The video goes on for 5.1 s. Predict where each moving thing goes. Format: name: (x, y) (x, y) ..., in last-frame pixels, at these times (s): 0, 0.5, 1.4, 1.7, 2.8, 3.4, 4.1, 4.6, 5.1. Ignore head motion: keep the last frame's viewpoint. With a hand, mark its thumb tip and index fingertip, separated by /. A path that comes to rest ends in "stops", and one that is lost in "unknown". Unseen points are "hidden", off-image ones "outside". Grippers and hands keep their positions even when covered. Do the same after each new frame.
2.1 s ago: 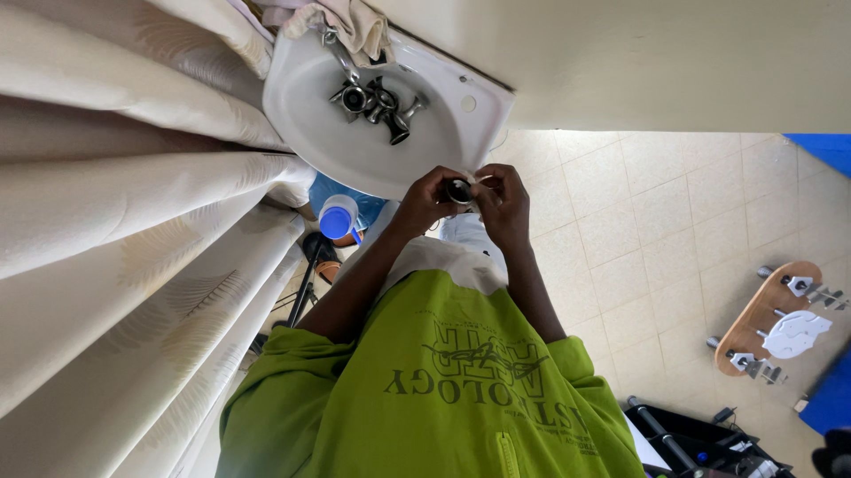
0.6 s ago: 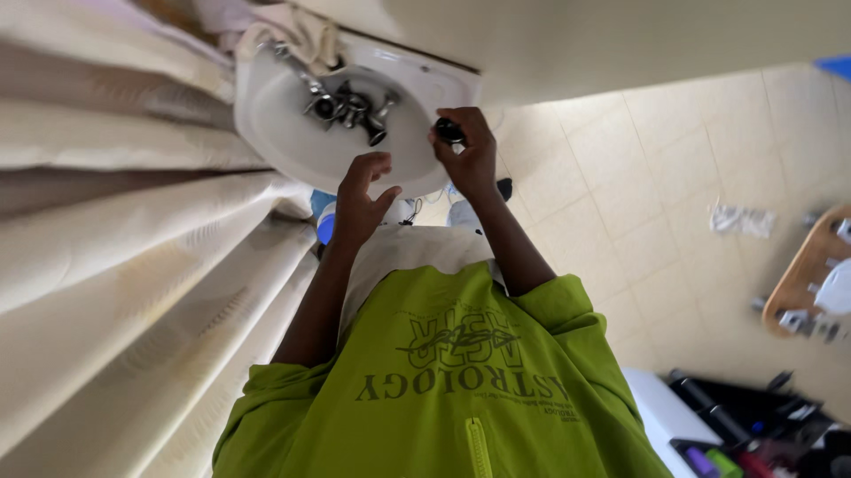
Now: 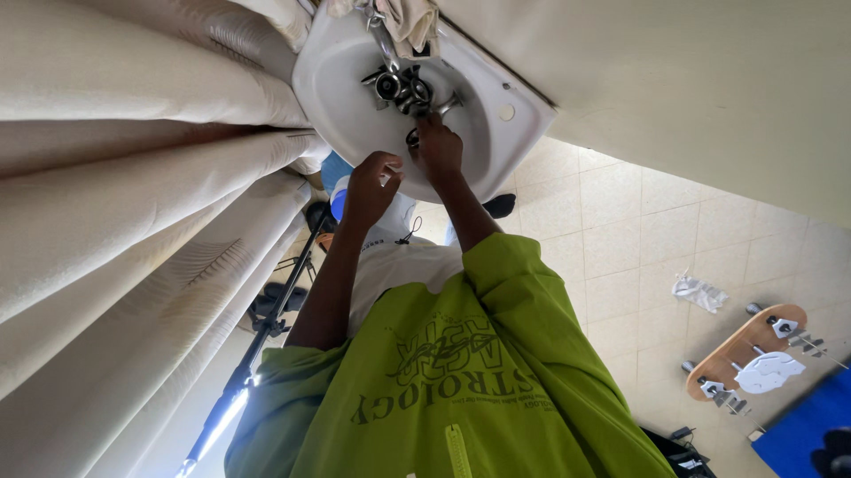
flared metal spacer: (465, 153) (439, 160) (449, 176) (453, 179) (476, 187) (481, 190) (492, 169) (494, 184) (495, 194)
flared metal spacer: (415, 138) (417, 145) (423, 160) (428, 170) (457, 176) (461, 178) (470, 161) (476, 176) (478, 185)
wide shiny flared metal spacer: (387, 86) (387, 86) (387, 86) (387, 86) (387, 86) (387, 86) (387, 86) (387, 86) (430, 91)
flared metal spacer: hidden (408, 105) (400, 162) (400, 168) (369, 120) (368, 109) (396, 122) (371, 89) (378, 106)
left hand: (401, 176)/(398, 161) (419, 137)/(421, 116) (423, 173)/(415, 156) (422, 179)/(417, 163) (377, 130)/(362, 124) (382, 127)/(361, 97) (395, 132)/(388, 119) (383, 94)/(378, 93) (435, 101)/(431, 91)
right hand: (413, 146)/(418, 124) (448, 165)/(445, 156) (427, 180)/(431, 161) (434, 182)/(439, 167) (462, 181)/(468, 174) (467, 186)/(472, 176) (483, 166)/(481, 149) (485, 179)/(484, 164) (485, 189)/(484, 176)

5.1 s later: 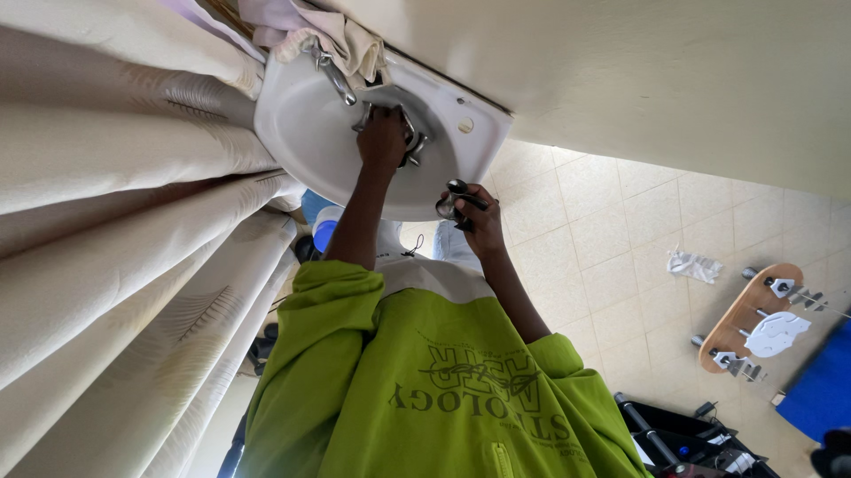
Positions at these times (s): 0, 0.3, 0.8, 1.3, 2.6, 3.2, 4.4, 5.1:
flared metal spacer: (469, 204) (467, 200) (460, 197) (457, 228) (491, 228) (499, 239) (495, 213) (473, 201)
flared metal spacer: (451, 199) (448, 194) (445, 185) (428, 223) (462, 223) (476, 235) (469, 200) (473, 182)
wide shiny flared metal spacer: (386, 119) (369, 137) (337, 175) (394, 233) (324, 298) (333, 277) (392, 232) (364, 244)
flared metal spacer: (345, 138) (351, 148) (361, 165) (436, 193) (452, 197) (464, 207) (420, 180) (395, 197)
left hand: (399, 124)/(395, 115) (382, 141)/(375, 136) (343, 165)/(352, 170) (411, 189)/(418, 188) (364, 201)/(389, 190) (331, 182)/(370, 139) (409, 209)/(414, 170) (384, 215)/(395, 184)
right hand: (459, 201)/(456, 189) (455, 196)/(453, 183) (444, 195)/(450, 175) (436, 231)/(428, 210) (461, 234)/(467, 216) (470, 243)/(481, 224) (473, 213)/(465, 188) (508, 165)/(463, 176)

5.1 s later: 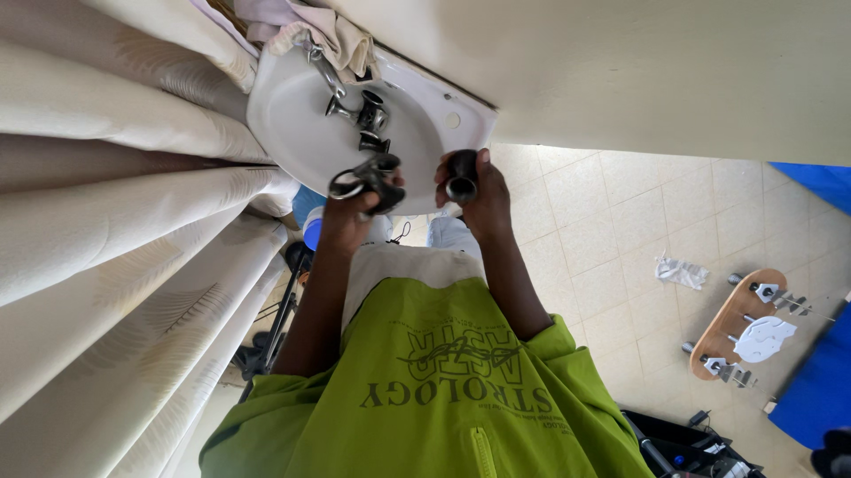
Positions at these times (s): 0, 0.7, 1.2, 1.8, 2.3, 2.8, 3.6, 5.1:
flared metal spacer: (460, 186) (425, 175) (406, 170) (477, 206) (500, 181) (496, 184) hidden (429, 179)
flared metal spacer: (460, 167) hidden hidden hidden (510, 149) (502, 138) hidden hidden
wide shiny flared metal spacer: (350, 186) (308, 232) (294, 234) (306, 220) (313, 214) (315, 214) (302, 226) (322, 204)
flared metal spacer: (384, 182) (339, 220) (323, 222) (337, 212) (344, 206) (346, 206) (331, 215) (352, 199)
flared metal spacer: (374, 142) (373, 138) (390, 146) (439, 192) (473, 96) (457, 89) hidden (433, 132)
left hand: (374, 199)/(384, 170) (337, 240)/(337, 207) (321, 239)/(320, 214) (333, 227)/(332, 202) (341, 221)/(341, 198) (342, 220)/(343, 196) (330, 231)/(328, 213) (353, 211)/(351, 190)
right hand: (493, 150)/(450, 162) (378, 154)/(379, 127) (399, 158)/(389, 129) (491, 189)/(479, 182) (516, 150)/(496, 88) (518, 146)/(486, 83) (378, 132)/(368, 104) (432, 144)/(415, 139)

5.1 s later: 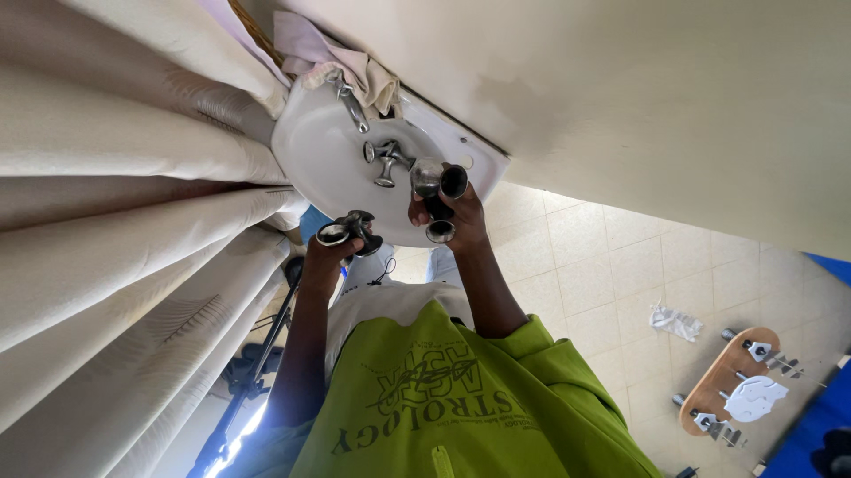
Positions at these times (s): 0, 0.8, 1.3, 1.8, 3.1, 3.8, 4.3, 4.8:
flared metal spacer: (440, 223) (474, 219) hidden hidden (451, 257) (455, 291) (452, 295) (456, 278)
wide shiny flared metal spacer: (334, 234) (323, 221) (281, 254) (297, 249) (414, 266) (427, 291) (428, 290) (433, 270)
flared metal spacer: (363, 231) (356, 215) (310, 243) (328, 242) hidden (423, 264) (426, 262) (434, 252)
flared metal spacer: (448, 181) (493, 193) hidden hidden (431, 249) (443, 270) (446, 271) (456, 257)
left hand: (362, 243)/(363, 222) (351, 232)/(352, 205) (309, 256)/(305, 234) (326, 253)/(327, 234) (432, 275)/(424, 252) (442, 308)/(411, 241) (441, 318)/(414, 237) (448, 312)/(418, 234)
right hand: (446, 190)/(430, 184) (514, 169)/(489, 174) (414, 187)/(416, 182) (379, 181)/(392, 170) (428, 265)/(424, 231) (430, 317)/(426, 245) (427, 307)/(426, 266) (427, 285)/(432, 260)

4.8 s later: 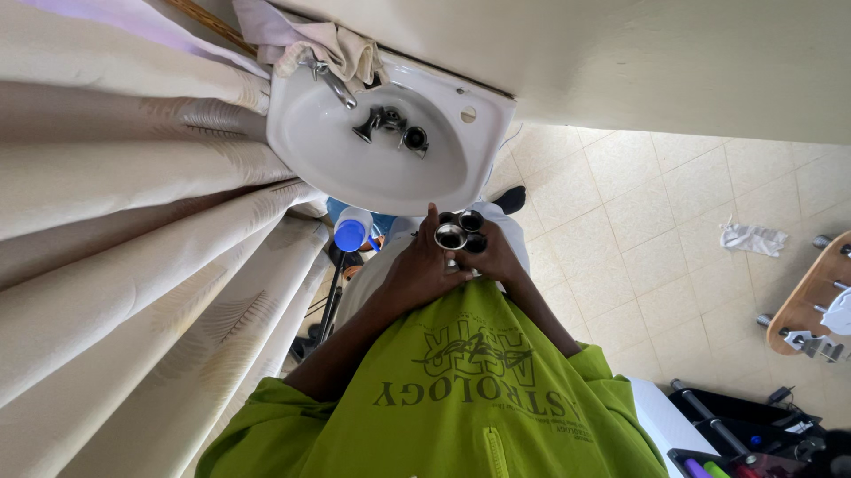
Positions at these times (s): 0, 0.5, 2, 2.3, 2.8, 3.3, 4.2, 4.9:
flared metal spacer: (475, 243) (482, 239) hidden hidden (665, 332) (766, 418) outside outside
wide shiny flared metal spacer: (449, 239) (462, 232) (539, 244) (564, 255) (644, 276) (811, 382) outside outside
flared metal spacer: (447, 220) (443, 232) (503, 241) (533, 246) (661, 296) (798, 410) outside outside
flared metal spacer: (471, 222) (483, 217) (557, 235) (593, 247) (696, 324) (811, 422) outside outside
left hand: (470, 279)/(427, 205) (430, 237)/(430, 188) (408, 189)/(417, 143) (422, 189)/(412, 133) (666, 303)/(675, 283) (791, 419)/(800, 412) outside outside
right hand: (445, 255)/(447, 228) (455, 248)/(455, 219) (524, 262)/(517, 223) (549, 272)/(549, 232) (665, 327)/(689, 301) (789, 418)/(800, 410) outside outside

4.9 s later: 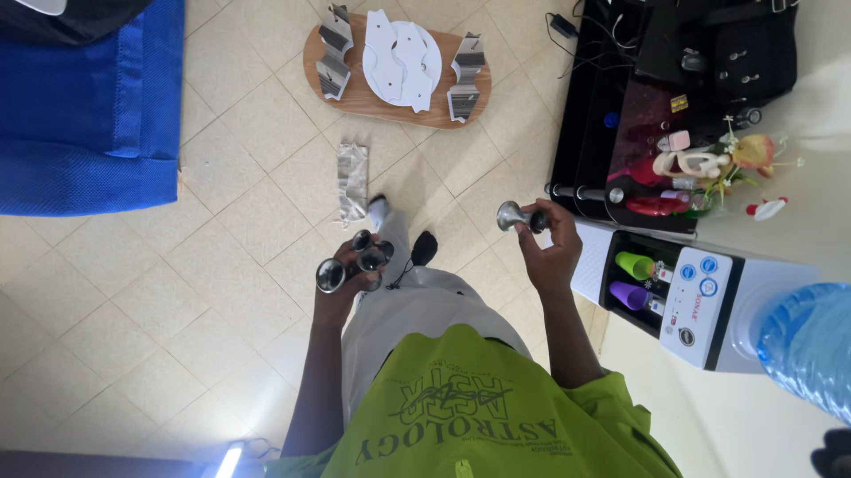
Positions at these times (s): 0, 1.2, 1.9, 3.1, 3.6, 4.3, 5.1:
flared metal spacer: (521, 216) (481, 44) (472, 46) stops
wide shiny flared metal spacer: (331, 275) (392, 56) (392, 63) (393, 58) (395, 63) (412, 82) (325, 0)
flared metal spacer: (371, 263) (412, 52) (417, 67) (418, 65) (421, 68) (428, 82) (442, 102)
flared metal spacer: (363, 240) (409, 37) (420, 51) (474, 96) (465, 97) stops
left hand: (378, 279)/(375, 257) (412, 65)/(408, 47) (417, 75)/(419, 63) (418, 71)/(421, 55) (420, 75)/(420, 60) (424, 89)/(421, 71) (336, 5)/outside
right hand: (518, 227)/(537, 206) (482, 49)/(485, 34) (436, 60)/(433, 40) (472, 102)/(474, 89) (469, 99)/(477, 77) (427, 93)/(426, 74) (430, 106)/(428, 90)

